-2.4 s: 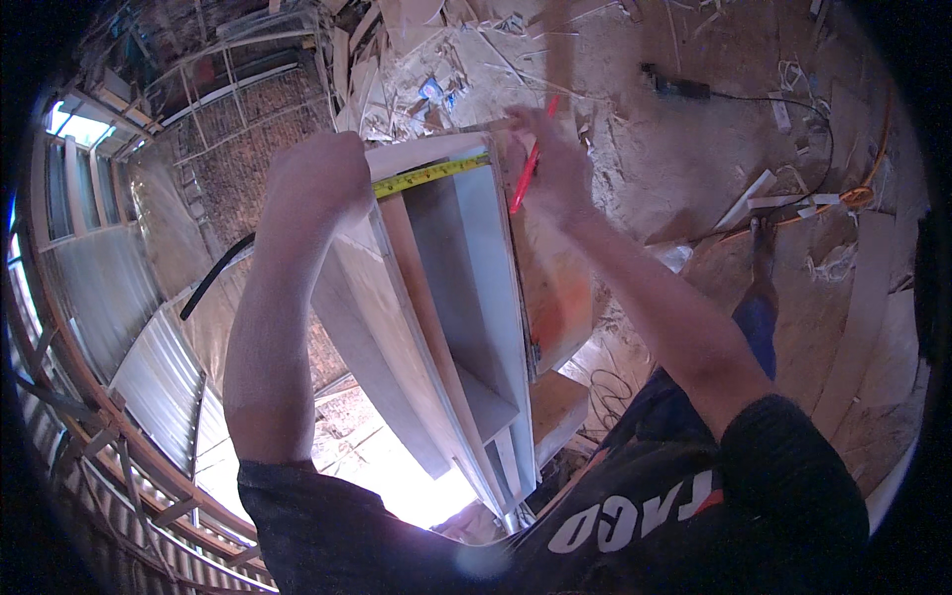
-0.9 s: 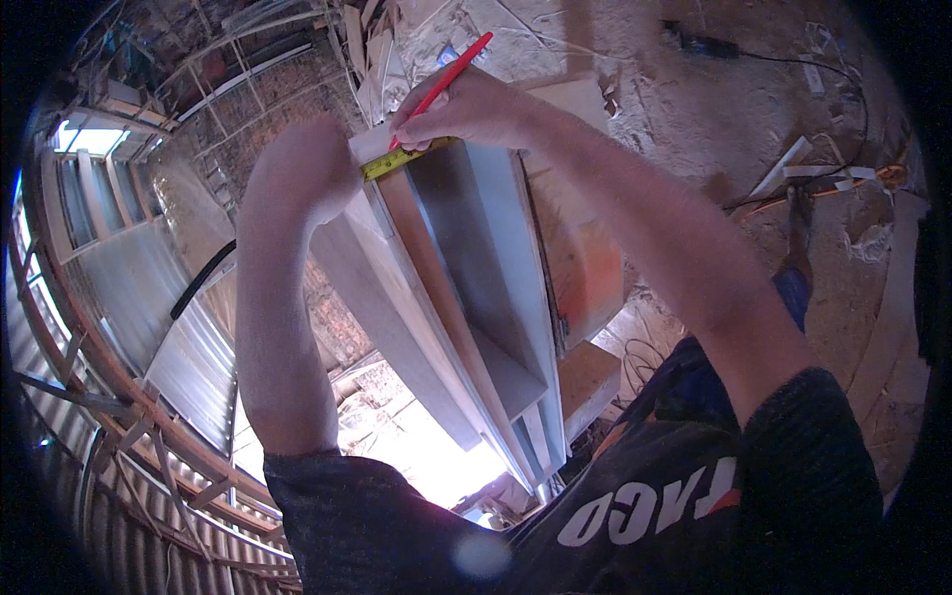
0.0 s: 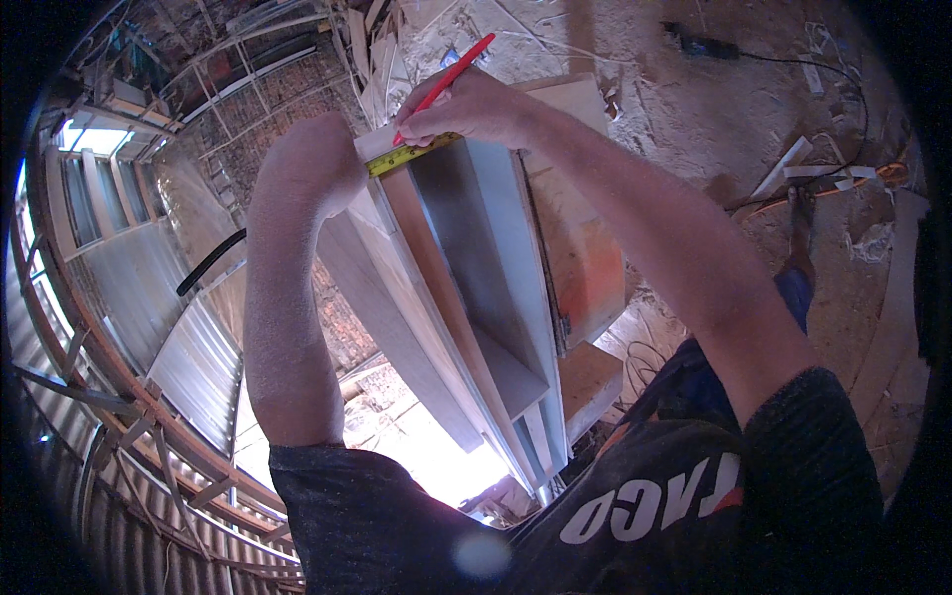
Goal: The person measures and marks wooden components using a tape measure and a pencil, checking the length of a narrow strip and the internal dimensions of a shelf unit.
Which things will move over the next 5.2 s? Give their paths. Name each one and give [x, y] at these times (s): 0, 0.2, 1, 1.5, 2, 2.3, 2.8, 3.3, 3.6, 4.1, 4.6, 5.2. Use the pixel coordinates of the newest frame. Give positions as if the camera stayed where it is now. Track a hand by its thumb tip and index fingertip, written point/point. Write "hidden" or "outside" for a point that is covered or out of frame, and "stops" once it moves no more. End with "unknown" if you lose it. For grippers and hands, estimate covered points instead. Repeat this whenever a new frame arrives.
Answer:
yellow tape measure: [390, 161] [393, 157] [369, 172] [368, 176] [384, 163] stops
red pencil: [445, 83] [467, 79] [475, 165] [466, 182] [485, 165] [498, 159] stops
left hand: [339, 163]/[336, 156] [339, 160]/[337, 153] [324, 183]/[319, 188] [321, 189]/[320, 188] [336, 175]/[343, 176] [330, 176]/[340, 175] [319, 185]/[342, 177] stops
right hand: [401, 131]/[399, 129] [408, 121]/[408, 117] [444, 153]/[437, 142] [435, 165]/[428, 152] [467, 144]/[448, 132] [478, 138]/[464, 129] [471, 136]/[459, 126] [464, 137]/[460, 129] stops

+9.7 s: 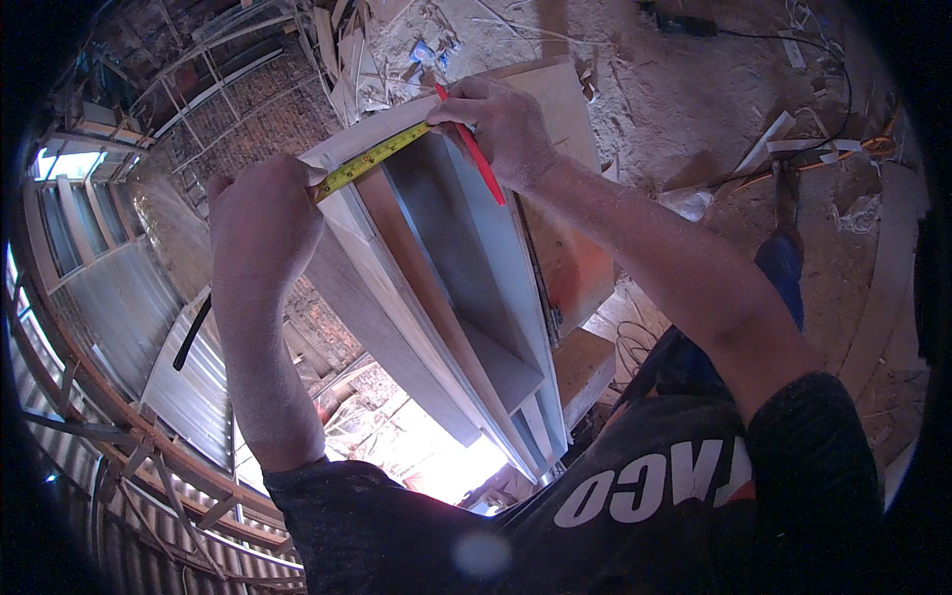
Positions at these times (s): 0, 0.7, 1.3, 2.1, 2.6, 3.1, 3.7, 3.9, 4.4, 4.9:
yellow tape measure: [351, 168] [352, 169] [352, 171] [353, 172] [394, 182] [554, 379] [646, 471] [658, 480] [692, 483] hidden
red pencil: [472, 144] [471, 145] [471, 146] [473, 146] [513, 154] [642, 342] [623, 458] [625, 477] [579, 481] [564, 492]
left hand: [297, 189]/[315, 183] [298, 187]/[315, 180] [297, 188]/[315, 182] [296, 198]/[305, 194] [335, 231]/[335, 238] [526, 403]/[525, 397] [637, 468]/[647, 455] [649, 485]/[650, 456] [686, 471]/[690, 468] [708, 464]/[714, 460]
right hand: [437, 127]/[434, 117] [436, 128]/[434, 117] [437, 128]/[435, 117] [437, 130]/[433, 121] [470, 154]/[464, 142] [620, 338]/[606, 328] [619, 466]/[614, 464] [626, 485]/[623, 484] [584, 484]/[581, 484] [571, 502]/[572, 500]

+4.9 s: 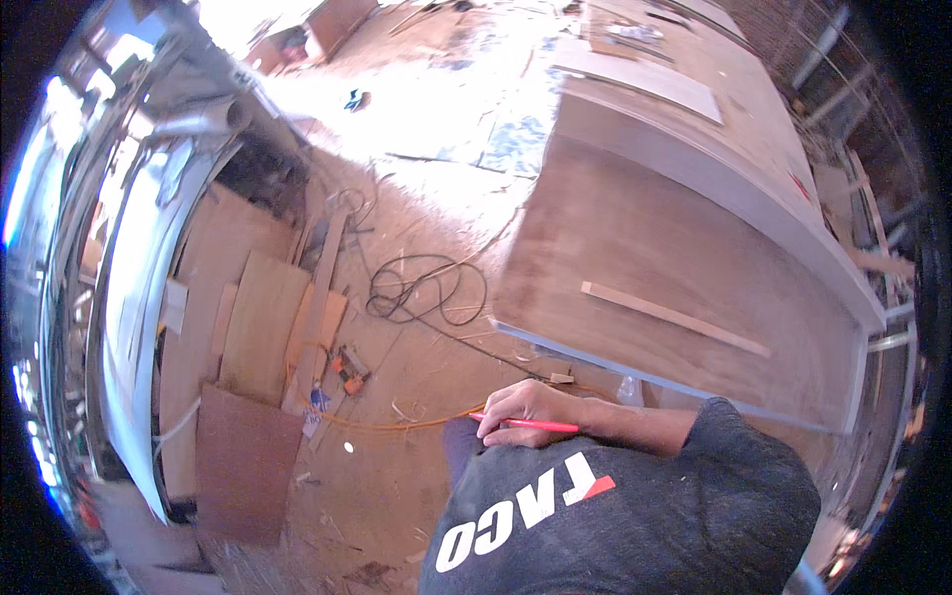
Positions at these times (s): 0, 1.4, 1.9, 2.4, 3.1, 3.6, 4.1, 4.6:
yellow tape measure: hidden hidden hidden [384, 79] hidden hidden hidden [577, 42]
red pencil: [525, 424] [388, 71] [461, 53] [515, 58] [601, 70] stops
small rectangular plywood piece: hidden [608, 45] [608, 45] [608, 45] [618, 62] [607, 58] stops
left hand: [450, 503]/[449, 502] [317, 239]/[316, 243] [333, 141]/[330, 144] [400, 77]/[396, 81] [456, 55]/[450, 56] [563, 31]/[574, 34] [566, 57]/[594, 66] [566, 56]/[594, 64]
right hand: [492, 444]/[485, 438] [372, 69]/[375, 67] [451, 48]/[455, 50] [518, 50]/[525, 51] [595, 64]/[618, 70] [609, 65]/[611, 70] stops

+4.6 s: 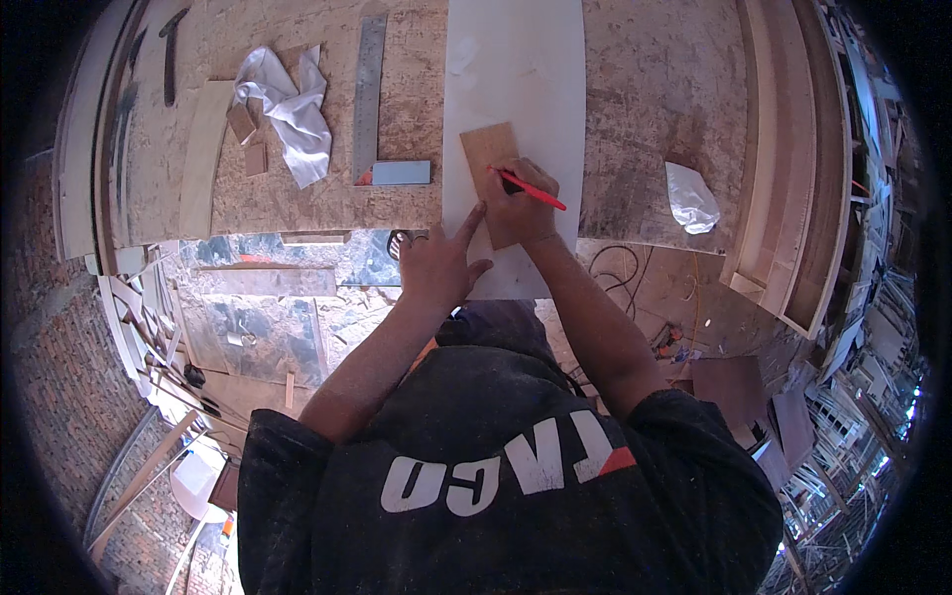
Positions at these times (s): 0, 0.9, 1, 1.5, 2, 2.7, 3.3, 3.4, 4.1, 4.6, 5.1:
yellow tape measure: [405, 244] [403, 246] [403, 245] hidden hidden hidden [457, 353] [512, 361] [682, 352] [725, 331] [771, 293]
red pencil: [528, 189] [536, 193] [534, 192] [537, 194] [534, 193] [603, 345] [540, 420] [538, 420] [617, 431] [711, 391] [768, 357]
left hand: [487, 266]/[482, 205] [487, 271]/[481, 205] [487, 271]/[481, 205] [486, 271]/[480, 202] [485, 272]/[478, 202] [391, 300]/[386, 294] [476, 324]/[484, 339] [533, 336]/[536, 350] [694, 339]/[691, 351] [735, 329]/[728, 331] [777, 286]/[772, 290]
right hand: [493, 172]/[497, 170] [498, 175]/[503, 171] [498, 174]/[504, 170] [497, 175]/[505, 174] [496, 175]/[504, 174] [591, 324]/[592, 320] [535, 404]/[526, 406] [538, 410]/[531, 410] [623, 421]/[613, 420] [634, 412]/[627, 413] [766, 345]/[762, 348]

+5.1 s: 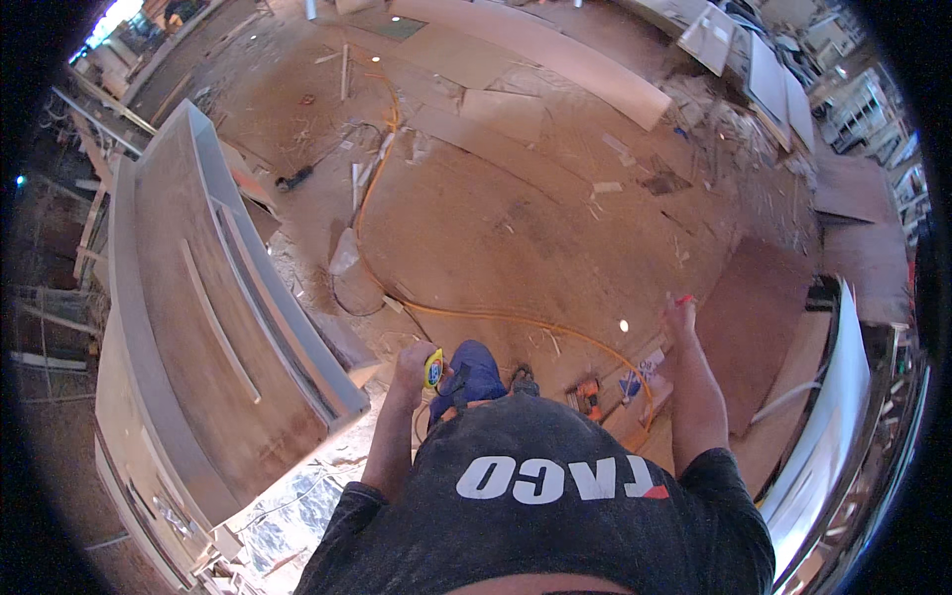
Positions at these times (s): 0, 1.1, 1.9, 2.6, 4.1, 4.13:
yellow tape measure: [434, 369] [389, 173] [268, 236] [235, 265] [194, 304] [193, 311]
red pencil: [683, 300] [561, 84] [208, 187] [182, 227] [175, 185] [174, 185]
narrow wooden strip: [213, 324] [213, 324] [213, 324] [225, 315] [271, 327] [271, 327]
left hand: [431, 351]/[439, 358] [377, 163]/[385, 167] [259, 225]/[267, 234] [226, 266]/[235, 270] [215, 304]/[216, 325] [217, 317]/[219, 337]
right hand: [659, 297]/[661, 305] [547, 88]/[547, 94] [205, 210]/[192, 213] [188, 239]/[187, 247] [185, 209]/[180, 208] [183, 207]/[179, 205]

